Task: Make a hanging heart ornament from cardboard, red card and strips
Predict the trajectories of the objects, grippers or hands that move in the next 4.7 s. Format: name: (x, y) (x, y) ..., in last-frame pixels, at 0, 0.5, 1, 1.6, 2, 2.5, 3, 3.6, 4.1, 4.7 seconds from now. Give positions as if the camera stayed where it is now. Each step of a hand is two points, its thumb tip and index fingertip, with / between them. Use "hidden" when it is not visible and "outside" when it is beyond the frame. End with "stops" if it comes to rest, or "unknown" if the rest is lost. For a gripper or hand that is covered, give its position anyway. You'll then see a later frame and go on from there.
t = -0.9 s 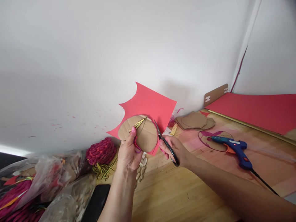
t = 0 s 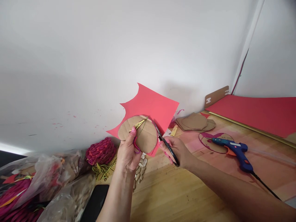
cardboard heart with pink loop and yellow tassel: (140, 133) (143, 135) (141, 135) (131, 154) (132, 158) (133, 160) (133, 159) (132, 160) (131, 161) (134, 163)
rounded red card piece: (142, 134) (144, 136) (142, 137) (132, 155) (132, 159) (133, 161) (133, 161) (132, 161) (131, 162) (134, 164)
scalloped red card offcut: (154, 105) (159, 107) (159, 108) (144, 126) (144, 129) (149, 130) (149, 130) (150, 131) (148, 131) (152, 134)
black scissors: (165, 143) (166, 141) (166, 142) (159, 156) (159, 158) (159, 159) (159, 159) (160, 158) (161, 157) (164, 158)
left hand: (135, 128)/(134, 122) (139, 128)/(136, 122) (137, 130)/(132, 123) (127, 149)/(125, 144) (129, 152)/(126, 147) (131, 153)/(129, 149) (131, 153)/(129, 148) (130, 155)/(128, 149) (130, 155)/(130, 153) (135, 158)/(135, 153)
right hand: (156, 144)/(169, 151) (157, 143)/(167, 151) (156, 144)/(167, 149) (149, 160)/(160, 164) (149, 162)/(160, 166) (147, 163)/(161, 164) (147, 162)/(162, 163) (149, 164)/(166, 160) (152, 163)/(168, 158) (154, 163)/(169, 156)

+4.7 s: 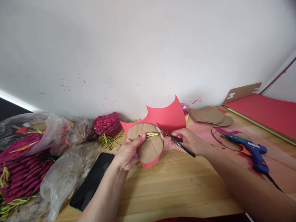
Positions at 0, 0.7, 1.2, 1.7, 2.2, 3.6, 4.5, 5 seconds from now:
cardboard heart with pink loop and yellow tassel: (146, 141) (147, 142) (148, 143) (151, 146) (150, 145) (154, 150) (158, 153) (141, 135)
rounded red card piece: (146, 141) (146, 143) (148, 144) (150, 146) (149, 145) (153, 150) (156, 152) (141, 137)
scalloped red card offcut: (169, 115) (163, 117) (156, 117) (169, 121) (172, 121) (160, 126) (162, 126) (168, 139)
black scissors: (177, 142) (178, 142) (179, 142) (179, 143) (177, 141) (175, 142) (180, 136) (191, 122)
left hand: (148, 135)/(147, 131) (149, 137)/(148, 135) (151, 138)/(150, 135) (155, 140)/(154, 137) (154, 141)/(155, 137) (159, 147)/(162, 141) (162, 150)/(164, 144) (142, 130)/(139, 122)
right hand: (166, 145)/(182, 141) (169, 144)/(182, 142) (170, 146)/(183, 142) (167, 146)/(182, 143) (169, 146)/(182, 143) (171, 146)/(183, 143) (172, 138)/(186, 139) (185, 122)/(193, 127)

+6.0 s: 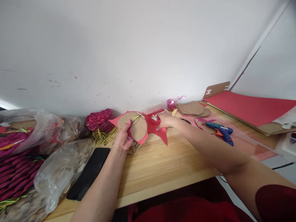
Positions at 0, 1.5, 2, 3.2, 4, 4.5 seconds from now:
cardboard heart with pink loop and yellow tassel: (133, 125) (139, 129) (146, 131) (151, 132) (152, 131) (153, 132)
rounded red card piece: (132, 126) (138, 131) (145, 133) (150, 134) stops
scalloped red card offcut: (156, 126) (243, 99) (221, 100) stops
left hand: (131, 121)/(131, 117) (139, 128)/(138, 122) (145, 127)/(144, 123) (138, 120)/(151, 122) (154, 131)/(150, 123) (156, 132)/(152, 124)
right hand: (157, 131)/(157, 121) (235, 94)/(246, 93) (161, 122)/(162, 123) (157, 133)/(160, 133) (158, 131)/(161, 132) (162, 123)/(163, 123)

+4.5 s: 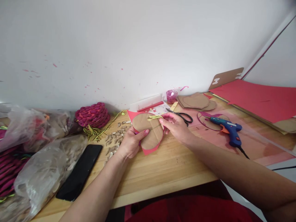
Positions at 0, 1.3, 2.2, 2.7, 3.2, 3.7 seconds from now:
cardboard heart with pink loop and yellow tassel: (148, 129) (154, 157) (156, 146) (156, 150) (162, 150) (162, 150)
rounded red card piece: (147, 131) (156, 149) (166, 131) (174, 111) (167, 118) (154, 128)
left hand: (151, 130)/(147, 119) (154, 159)/(159, 140) (152, 140)/(154, 142) (153, 137)/(157, 138) (148, 127)/(149, 124) (138, 125)/(135, 113)
right hand: (158, 119)/(160, 119) (161, 119)/(159, 130) (160, 122)/(163, 126) (185, 93)/(186, 99) (175, 103)/(176, 105) (165, 114)/(166, 115)

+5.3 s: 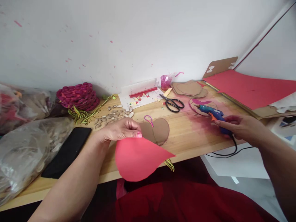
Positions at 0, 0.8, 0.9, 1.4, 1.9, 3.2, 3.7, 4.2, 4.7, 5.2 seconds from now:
blue hot glue gun: (216, 115) (203, 122) (202, 123) (187, 123) hidden (170, 120) (169, 120) (168, 117) (168, 119) (171, 122)
left hand: (144, 135)/(139, 141) (147, 147)/(146, 150) stops
right hand: (211, 121)/(218, 124) (189, 131)/(190, 134) (187, 132)/(188, 136) (176, 132)/(176, 132) unknown

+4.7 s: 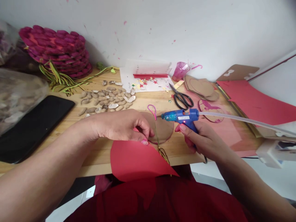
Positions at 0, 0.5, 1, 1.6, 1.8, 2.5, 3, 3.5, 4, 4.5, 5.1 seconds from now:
rounded red card piece: (137, 161) (138, 161) (139, 161) (140, 160) (141, 160) (141, 159) (154, 138) (159, 133) (158, 129) stops
blue hot glue gun: (184, 117) (186, 121) (186, 127) (189, 136) (191, 140) (194, 146) (213, 121) (201, 105) (191, 100) (186, 99) (187, 98)
left hand: (149, 143)/(146, 146) (149, 143)/(144, 146) (148, 142)/(146, 146) (150, 141)/(147, 147) (152, 141)/(148, 146) (151, 141)/(149, 144) (157, 122)/(153, 125) (159, 117)/(155, 120) (150, 117)/(151, 113) (146, 116)/(146, 111) (145, 115)/(146, 113)
right hand: (178, 125)/(190, 138) (179, 129)/(190, 142) (181, 136)/(192, 150) (185, 145)/(200, 161) (187, 151)/(202, 168) (191, 158)/(204, 174) (202, 130)/(197, 132) (185, 113)/(190, 114) (177, 114)/(184, 109) (175, 114)/(179, 106) (175, 113)/(179, 106)

